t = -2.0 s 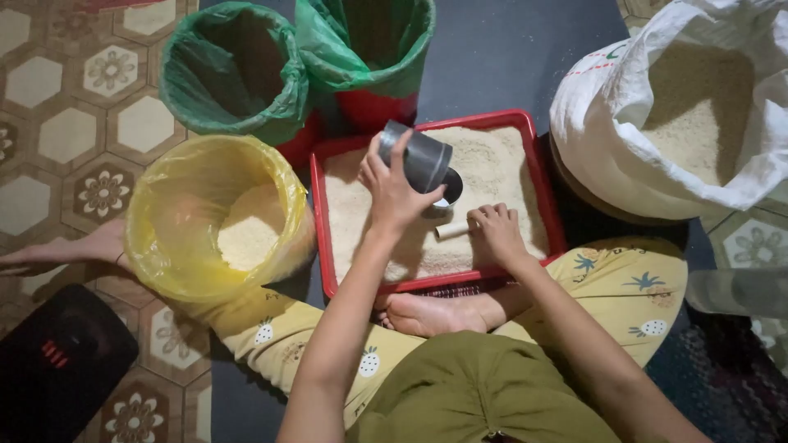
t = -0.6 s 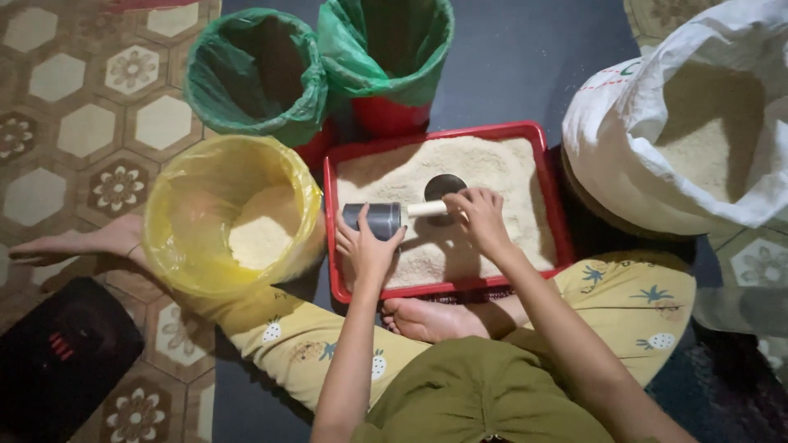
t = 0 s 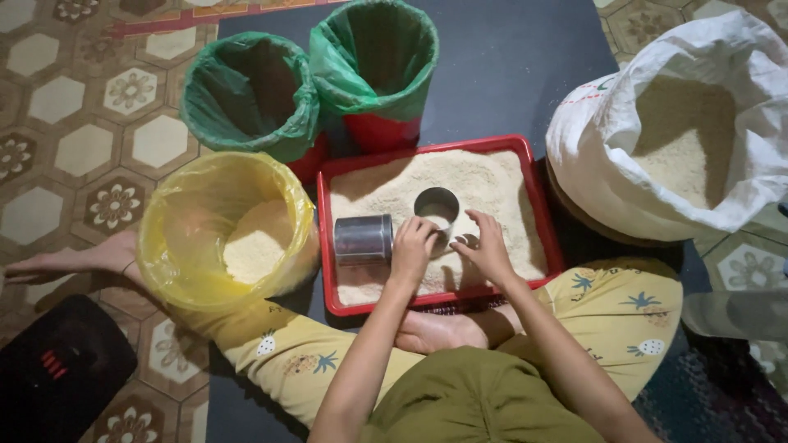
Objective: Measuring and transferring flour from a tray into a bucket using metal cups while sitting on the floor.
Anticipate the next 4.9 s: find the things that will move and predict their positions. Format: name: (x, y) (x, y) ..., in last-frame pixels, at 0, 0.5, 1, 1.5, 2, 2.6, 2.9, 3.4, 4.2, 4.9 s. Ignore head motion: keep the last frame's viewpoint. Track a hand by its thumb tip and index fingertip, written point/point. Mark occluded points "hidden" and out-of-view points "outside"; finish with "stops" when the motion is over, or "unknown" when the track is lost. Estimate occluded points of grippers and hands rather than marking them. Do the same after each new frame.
larger dark metal cup: (363, 239) (363, 239) (369, 243) (367, 242) (363, 240) (365, 233) (386, 216) (408, 221) (393, 202) (414, 172)
smaller shiny metal cup: (436, 212) (377, 190) (241, 184) (226, 189) (432, 199) (463, 194) (478, 198) (461, 213) (441, 215) (442, 214)
left hand: (438, 235)/(437, 231) (406, 221)/(360, 212) (393, 241)/(371, 223) (403, 245)/(380, 225) (398, 244)/(380, 223) (399, 243)/(353, 217) (420, 226)/(378, 197) (422, 222)/(377, 207) (416, 215)/(360, 182) (441, 205)/(415, 152)
right hand: (451, 247)/(464, 211) (382, 230)/(388, 154) (283, 159)/(225, 152) (255, 155)/(203, 163) (431, 223)/(445, 174) (450, 204)/(453, 197) (477, 193)/(480, 196) (475, 199)/(476, 210) (436, 239)/(439, 220) (457, 253)/(454, 238)

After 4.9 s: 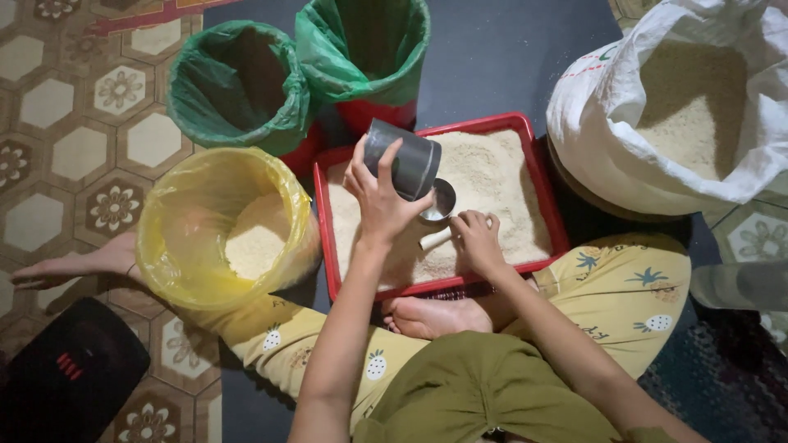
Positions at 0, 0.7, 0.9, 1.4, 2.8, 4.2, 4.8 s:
larger dark metal cup: (403, 160) (407, 164) (405, 153) (360, 211) (359, 224) (359, 233) (365, 239)
smaller shiny metal cup: (436, 201) (436, 201) (436, 201) (436, 201) (436, 201) (295, 166) (244, 183)
short white plastic tube: (456, 231) (456, 232) (456, 232) (462, 224) (464, 228) (471, 222) (471, 222)
left hand: (432, 192)/(401, 140) (436, 194)/(413, 148) (436, 187)/(407, 139) (390, 220)/(344, 198) (391, 233)/(355, 212) (395, 237)/(350, 214) (397, 241)/(355, 227)
right hand: (453, 240)/(451, 225) (453, 241)/(449, 227) (455, 242)/(450, 226) (464, 234)/(462, 218) (467, 236)/(466, 220) (298, 203)/(310, 120) (224, 209)/(208, 202)

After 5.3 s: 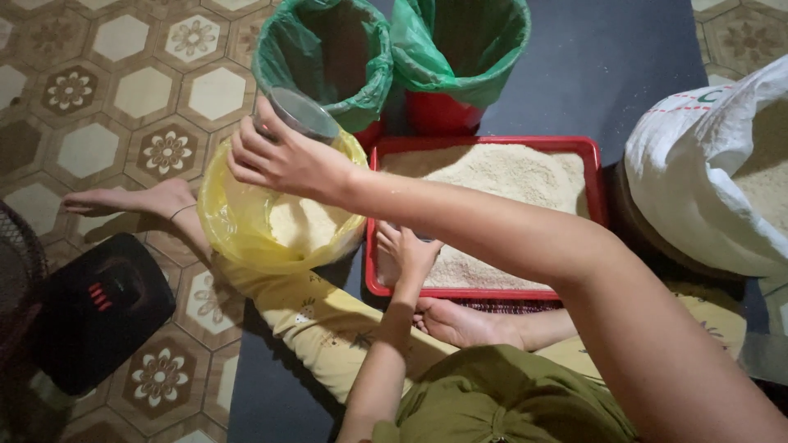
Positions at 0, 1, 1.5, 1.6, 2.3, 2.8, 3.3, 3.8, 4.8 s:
larger dark metal cup: (416, 233) (420, 215) (446, 192) (451, 189) (443, 184) (466, 161) (492, 148) (485, 146) (416, 188)
smaller shiny metal cup: (297, 126) (500, 203) (530, 194) (514, 193) (501, 191) stops
short white plastic tube: (539, 234) (539, 234) (539, 234) (539, 234) (539, 234) (539, 234) (529, 230) (527, 232) (507, 228)
left hand: (446, 234)/(409, 215) (450, 232)/(417, 202) (480, 206)/(444, 176) (486, 201)/(448, 172) (461, 186)/(414, 166) (492, 185)/(459, 140) (512, 183)/(502, 130) (512, 180)/(489, 128) (454, 191)/(419, 175)
right hand: (252, 151)/(239, 148) (494, 212)/(514, 213) (537, 188)/(539, 203) (527, 188)/(525, 203) (491, 208)/(504, 205) (492, 218)/(498, 189) (508, 242)/(509, 224) (509, 244)/(508, 226) (505, 239)/(495, 223)

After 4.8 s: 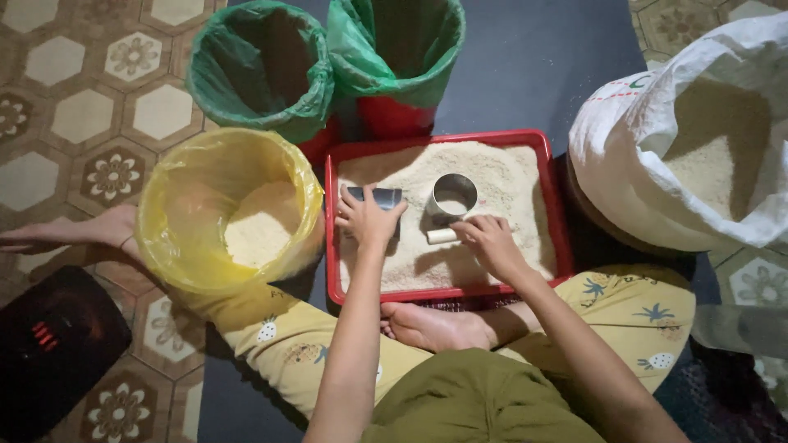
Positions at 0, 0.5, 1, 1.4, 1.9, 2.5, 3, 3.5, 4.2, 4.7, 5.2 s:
larger dark metal cup: (373, 202) (367, 207) (363, 204) (368, 233) (371, 235) (369, 223) (369, 208) (391, 207) (399, 193) (392, 196) (445, 160)
smaller shiny metal cup: (452, 199) (438, 199) (397, 174) (301, 186) (252, 167) (282, 162) (500, 179) (487, 190) (463, 171) (453, 202) (459, 201)
short white plastic tube: (465, 233) (481, 232) (481, 232) (481, 232) (481, 232) (481, 232) (481, 232) (481, 232) (481, 232) (481, 232) (487, 231)
left hand: (410, 201)/(375, 188) (391, 192)/(373, 191) (387, 191)/(378, 189) (370, 187)/(360, 184) (369, 191)/(356, 183) (387, 199)/(374, 187) (388, 192)/(372, 188) (425, 204)/(381, 182) (383, 183)/(356, 187) (411, 199)/(353, 171) (459, 201)/(455, 143)
right hand: (465, 243)/(453, 229) (418, 223)/(453, 173) (388, 202)/(411, 140) (317, 223)/(276, 155) (225, 199)/(210, 194) (310, 193)/(265, 152) (501, 181)/(507, 189) (496, 192)/(495, 205) (469, 187)/(465, 186) (450, 240)/(448, 223) (485, 240)/(481, 223)

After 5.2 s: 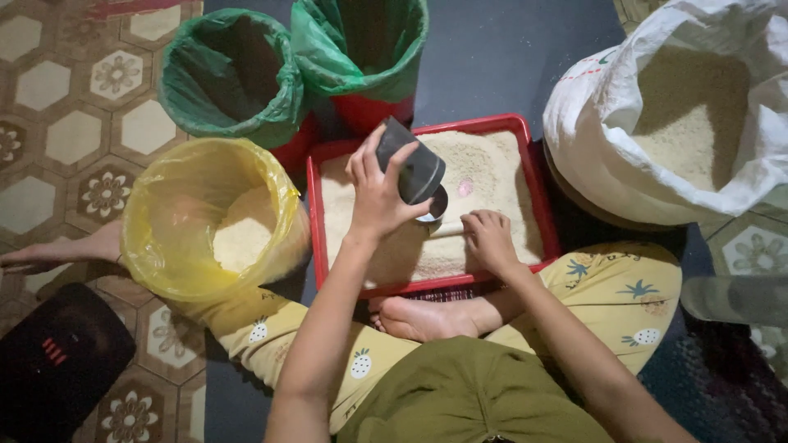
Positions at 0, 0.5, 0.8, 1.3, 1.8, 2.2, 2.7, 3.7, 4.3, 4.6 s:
larger dark metal cup: (408, 161) (389, 141) (355, 205) (360, 214) (355, 227) (355, 227) (355, 239) (356, 233) (370, 210) (394, 202)
smaller shiny metal cup: (430, 204) (430, 204) (430, 204) (430, 204) (427, 198) (411, 200) (221, 169) (408, 166) (463, 183) (454, 192)
short white plastic tube: (468, 226) (460, 222) (427, 182) (441, 216) (455, 230) stops
left hand: (429, 200)/(416, 144) (416, 174)/(398, 125) (388, 214)/(347, 183) (393, 214)/(359, 199) (429, 221)/(431, 216) (423, 238)/(424, 230) (363, 212)/(359, 207) (370, 217)/(363, 212) (404, 210)/(356, 191) (427, 199)/(380, 181)
right hand: (466, 236)/(461, 219) (466, 232)/(455, 216) (434, 190)/(424, 176) (449, 222)/(438, 209) (448, 228)/(456, 194) (417, 238)/(421, 174) (281, 174)/(214, 138) (399, 185)/(416, 129) (478, 182)/(486, 194) (473, 187)/(477, 202)

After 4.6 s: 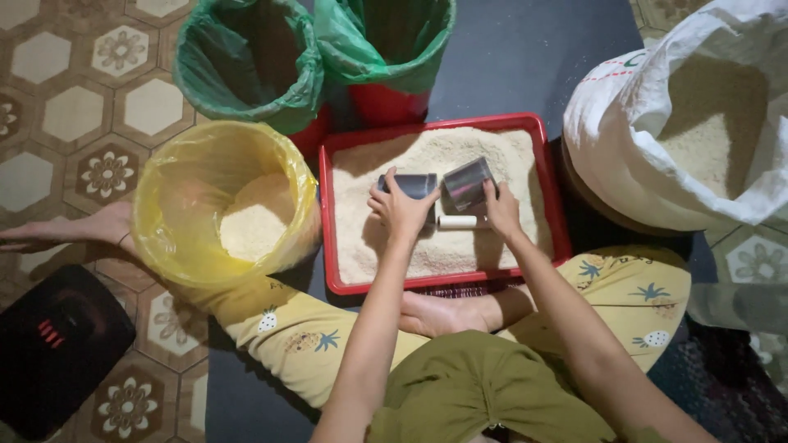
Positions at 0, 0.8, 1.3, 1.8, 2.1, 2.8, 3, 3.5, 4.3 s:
larger dark metal cup: (408, 191) (375, 192) (417, 150) (404, 150) (374, 202) (364, 216) stops
smaller shiny metal cup: (468, 183) (444, 188) (444, 187) (444, 187) (444, 187) (444, 187) (444, 187) (434, 178) (195, 91)
short white plastic tube: (475, 223) (475, 223) (487, 219) (493, 209) (458, 165) (482, 215) (477, 218) (476, 225) (476, 225)
left hand: (443, 189)/(396, 168) (391, 191)/(339, 179) (449, 185)/(409, 123) (438, 177)/(393, 122) (407, 216)/(362, 179) (329, 255)/(321, 251) (328, 252)/(319, 250) (346, 251)/(331, 238) (351, 251)/(331, 238)
right hand: (487, 179)/(489, 194) (446, 211)/(452, 208) (485, 228)/(483, 216) (488, 222)/(488, 207) (465, 178)/(459, 159) (494, 218)/(482, 211) (464, 229)/(472, 181) (423, 193)/(453, 152) (191, 111)/(126, 114)

